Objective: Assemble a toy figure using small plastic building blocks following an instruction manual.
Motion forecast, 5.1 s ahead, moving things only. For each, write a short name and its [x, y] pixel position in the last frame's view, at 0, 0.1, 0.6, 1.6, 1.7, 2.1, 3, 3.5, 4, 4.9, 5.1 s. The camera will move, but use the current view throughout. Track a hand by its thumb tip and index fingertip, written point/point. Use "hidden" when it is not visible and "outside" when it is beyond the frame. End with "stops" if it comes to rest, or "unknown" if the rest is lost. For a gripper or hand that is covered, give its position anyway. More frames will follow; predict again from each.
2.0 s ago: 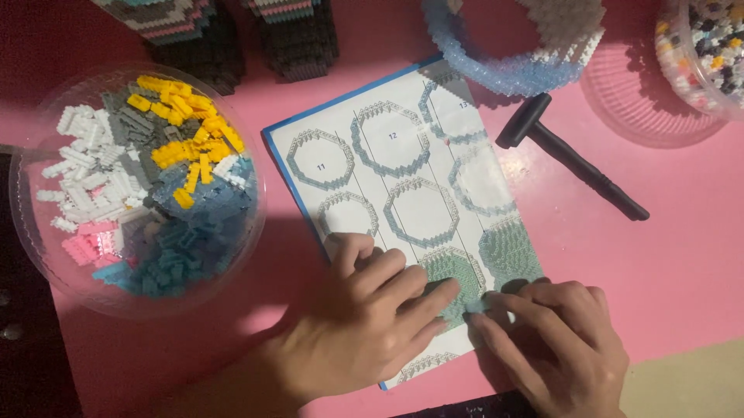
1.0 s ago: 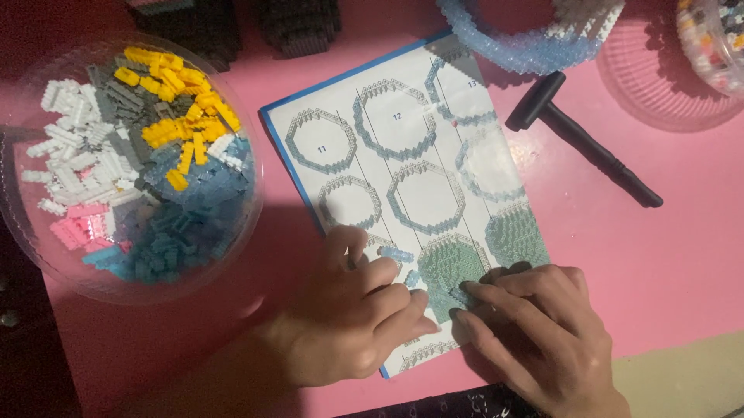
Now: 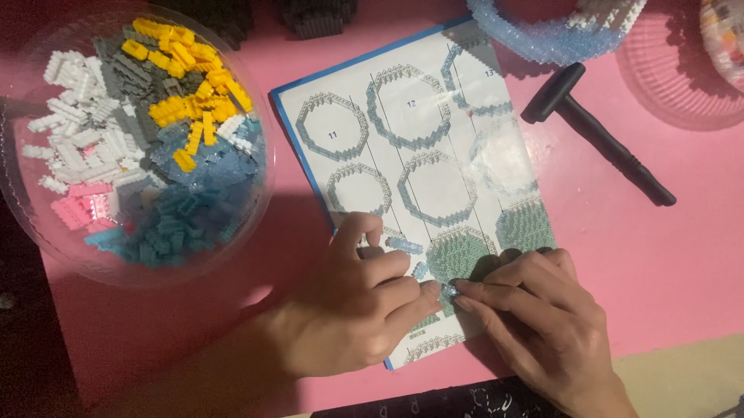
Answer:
left hand: [426, 303]/[439, 286] [425, 303]/[438, 285] [428, 299]/[437, 284] [429, 292]/[423, 295] [431, 293]/[424, 294] [427, 295]/[426, 296] [427, 297]/[427, 301] [427, 297]/[431, 294] [429, 293]/[426, 293] [436, 297]/[434, 284] [433, 295]/[434, 284]
right hand: [462, 313]/[459, 295] [460, 312]/[458, 294] [458, 313]/[456, 293] [457, 321]/[458, 298] [456, 324]/[457, 296] [455, 317]/[455, 290] [473, 305]/[477, 288] [479, 317]/[463, 277] [474, 307]/[475, 289] [464, 306]/[465, 287] [465, 307]/[466, 288]

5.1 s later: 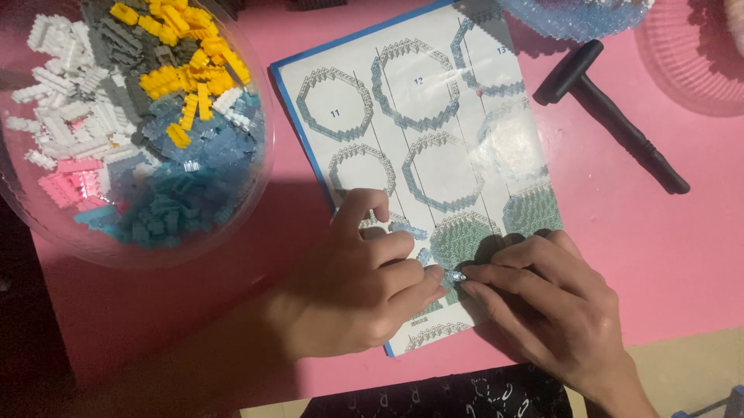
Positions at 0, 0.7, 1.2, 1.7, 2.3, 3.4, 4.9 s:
long translucent blue block: [457, 276] hidden hidden [464, 284] [474, 264] [497, 347] hidden
short translucent blue block: [448, 280] hidden hidden [454, 289] [458, 268] hidden [469, 266]
left hand: [440, 284]/[442, 272] [436, 285]/[460, 271] [434, 288]/[450, 272] [447, 289]/[447, 264] [450, 279]/[437, 238] [483, 359]/[473, 338] [460, 291]/[440, 275]
right hand: [471, 296]/[473, 278] [464, 300]/[472, 278] [464, 295]/[470, 281] [476, 301]/[482, 287] [489, 279]/[500, 270] [477, 367]/[487, 338] [489, 222]/[492, 176]

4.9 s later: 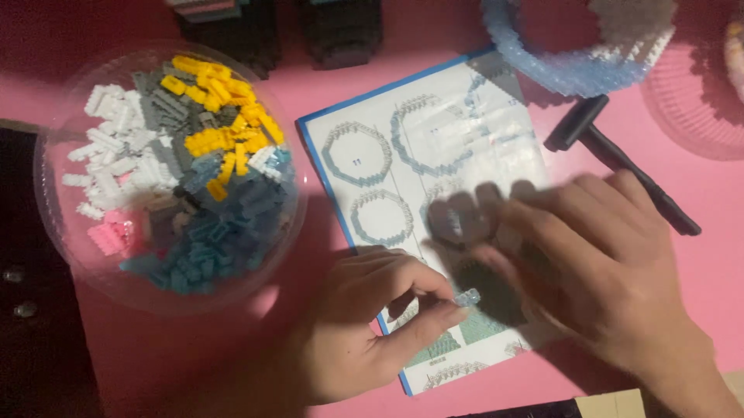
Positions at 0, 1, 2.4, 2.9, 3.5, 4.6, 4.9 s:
long translucent blue block: [462, 221] [462, 221] [462, 221] [462, 221] [462, 221] [462, 241] [462, 246]
long translucent blue block: hidden [446, 229] [446, 229] [446, 229] [446, 229] [448, 249] [449, 250]
short translucent blue block: hidden [503, 264] [485, 264] [479, 258] hidden hidden hidden
short translucent blue block: [467, 298] [465, 315] hidden [439, 305] stops
left hand: [459, 322]/[440, 308] [452, 337]/[455, 313] [447, 297]/[447, 276] [430, 265]/[428, 255] [425, 272]/[432, 253] [449, 322]/[452, 315] [430, 275]/[441, 273]
right hand: [486, 256]/[486, 214] [508, 287]/[514, 266] [486, 281]/[494, 262] [479, 290]/[491, 262] [478, 281]/[491, 252] [487, 293]/[490, 220] [474, 277]/[481, 236]

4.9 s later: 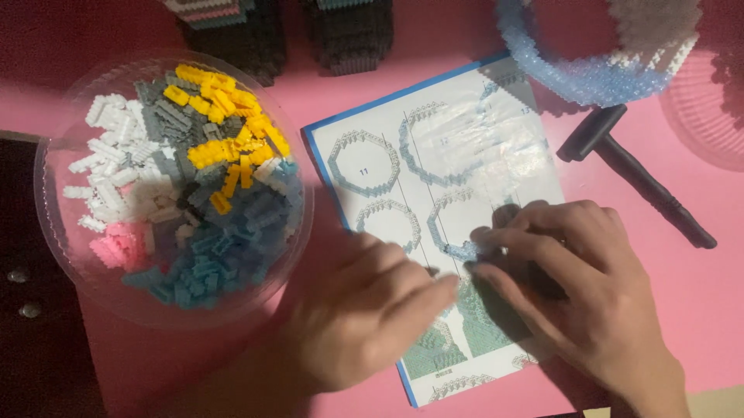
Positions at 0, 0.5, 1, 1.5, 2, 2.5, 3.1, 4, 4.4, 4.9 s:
long translucent blue block: [474, 247] [485, 271] [480, 294] [541, 244] stops
long translucent blue block: [459, 251] [471, 279] [461, 299] [454, 288] [438, 260] [461, 291] [515, 276] stops
short translucent blue block: hidden hidden hidden hidden hidden hidden [466, 307] [456, 321] hidden hidden
left hand: [441, 276]/[453, 274] [464, 308]/[461, 260] [454, 310]/[454, 293] [449, 301]/[440, 291] [433, 274]/[429, 262] [453, 288]/[446, 262] [441, 303]/[451, 284] [436, 306]/[431, 301] [429, 294]/[419, 305] [429, 306]/[419, 308]
right hand: [484, 279]/[492, 238] [490, 288]/[504, 271] [475, 316]/[490, 298] [548, 272]/[559, 256] [437, 332]/[438, 307] [481, 325]/[494, 292] [459, 325]/[480, 301] [457, 319]/[481, 306] [469, 190]/[461, 164] [290, 178]/[274, 163]

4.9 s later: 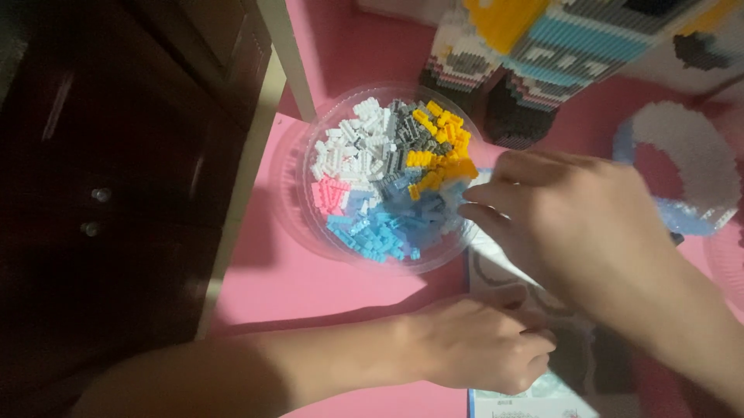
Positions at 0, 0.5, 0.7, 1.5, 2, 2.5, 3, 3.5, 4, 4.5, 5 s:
tiny translucent blue block: hidden hidden hidden [445, 191] [590, 300] [573, 340] [561, 369] [551, 367] [544, 362] stops
left hand: [537, 355]/[523, 355] [527, 361]/[523, 361] [536, 360]/[527, 355] [534, 356]/[520, 362] [536, 365]/[528, 371] [545, 356]/[549, 353] [533, 369]/[557, 346] [535, 367]/[551, 351] [539, 364]/[551, 349] [538, 366]/[548, 349] [534, 363]/[544, 352]
right hand: [499, 217]/[492, 204] [500, 200]/[510, 204] [500, 190]/[517, 200] [482, 211]/[466, 185] [601, 316]/[604, 306] [597, 410]/[599, 379] [571, 399]/[577, 367] [561, 393]/[561, 372] [556, 383]/[555, 364] [551, 383]/[551, 364] [547, 382]/[552, 367]

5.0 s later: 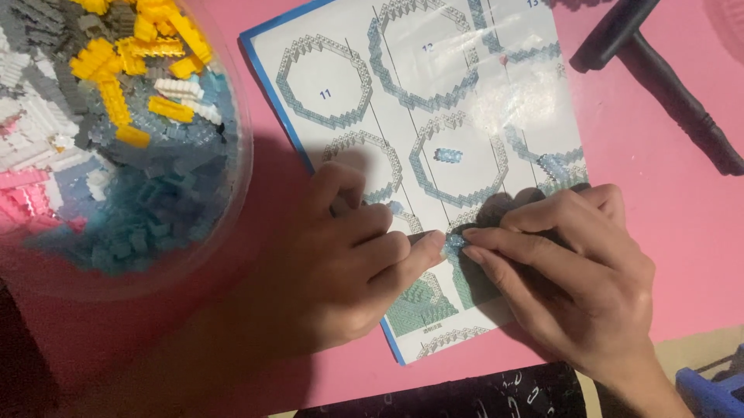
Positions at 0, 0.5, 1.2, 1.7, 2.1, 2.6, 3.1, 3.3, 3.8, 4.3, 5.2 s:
short translucent blue block: [451, 246] [449, 244] [455, 248] [458, 257] [458, 254] hidden hidden hidden [454, 178] [445, 170] [452, 196]
left hand: [432, 255]/[434, 242] [427, 252]/[434, 238] [433, 254]/[434, 247] [443, 253]/[439, 254] [438, 256]/[447, 256] [439, 267]/[476, 244] [450, 258]/[463, 229] [449, 229]/[456, 198] [434, 187]/[455, 164] [405, 196]/[422, 171] [406, 221]/[440, 192]
right hand: [470, 261]/[473, 241] [464, 257]/[468, 244] [467, 263]/[471, 237] [479, 266]/[479, 249] [518, 209]/[519, 165] [568, 277]/[587, 241] [503, 304]/[524, 274] [506, 297]/[522, 276] [503, 212]/[514, 192] [518, 234]/[551, 194] [493, 225]/[489, 198]

